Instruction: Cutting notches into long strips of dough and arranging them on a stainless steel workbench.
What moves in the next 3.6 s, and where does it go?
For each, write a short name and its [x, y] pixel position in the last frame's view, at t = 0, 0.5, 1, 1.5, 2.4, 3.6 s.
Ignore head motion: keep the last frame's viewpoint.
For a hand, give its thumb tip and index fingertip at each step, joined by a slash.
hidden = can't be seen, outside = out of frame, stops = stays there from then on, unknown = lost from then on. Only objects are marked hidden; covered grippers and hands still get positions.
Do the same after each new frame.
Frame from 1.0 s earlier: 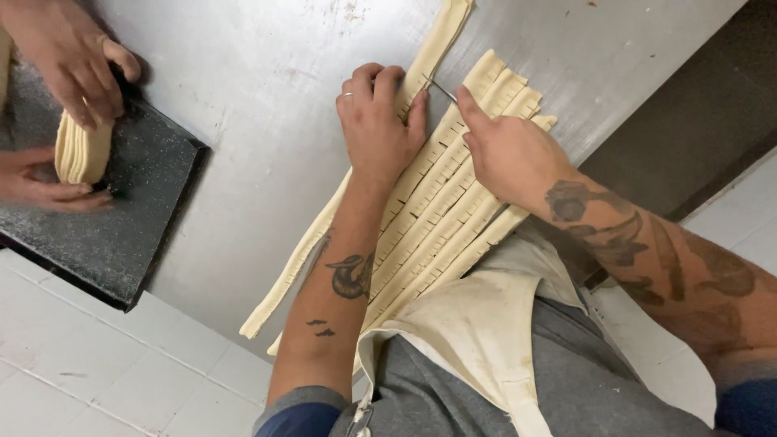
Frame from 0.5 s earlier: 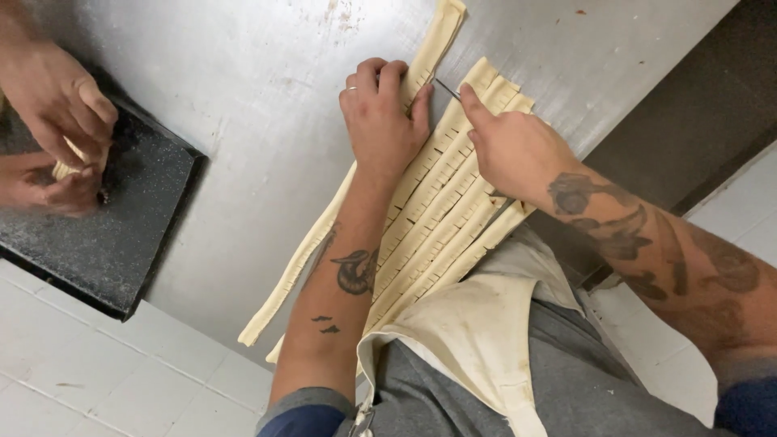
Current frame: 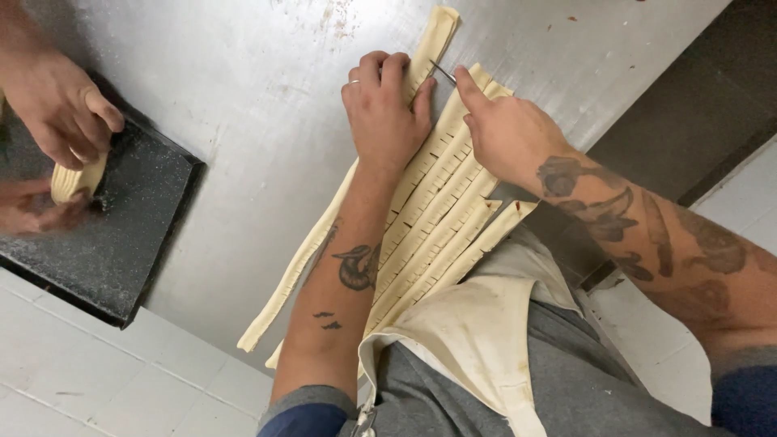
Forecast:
small metal cutting blade: [447, 74] [455, 59] [466, 41] [466, 47] [538, 46] [538, 46]
long notched dough strip: [347, 185] [347, 181] [349, 177] [346, 182] [310, 249] [311, 246]
left hand: [429, 81]/[405, 66] [437, 67]/[413, 50] [447, 53]/[422, 34] [452, 48]/[427, 28] [369, 427]/[381, 368] [263, 355]/[252, 342]
right hand: [469, 122]/[462, 73] [479, 104]/[470, 53] [485, 91]/[478, 40] [486, 89]/[478, 38] [427, 330]/[412, 306] [306, 310]/[285, 296]

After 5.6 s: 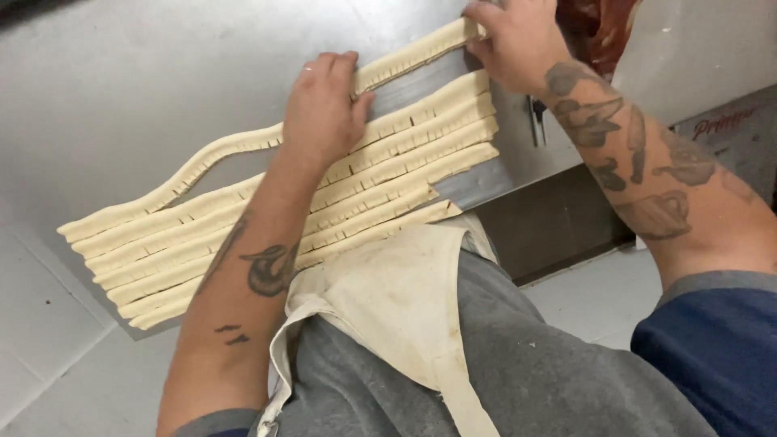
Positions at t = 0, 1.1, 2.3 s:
long notched dough strip: [272, 137] [279, 140] [295, 164]
left hand: [367, 99]/[349, 65] [344, 105]/[324, 122] [222, 250]/[176, 201]
right hand: [472, 43]/[475, 17] [449, 87]/[437, 62] [362, 329]/[346, 302]

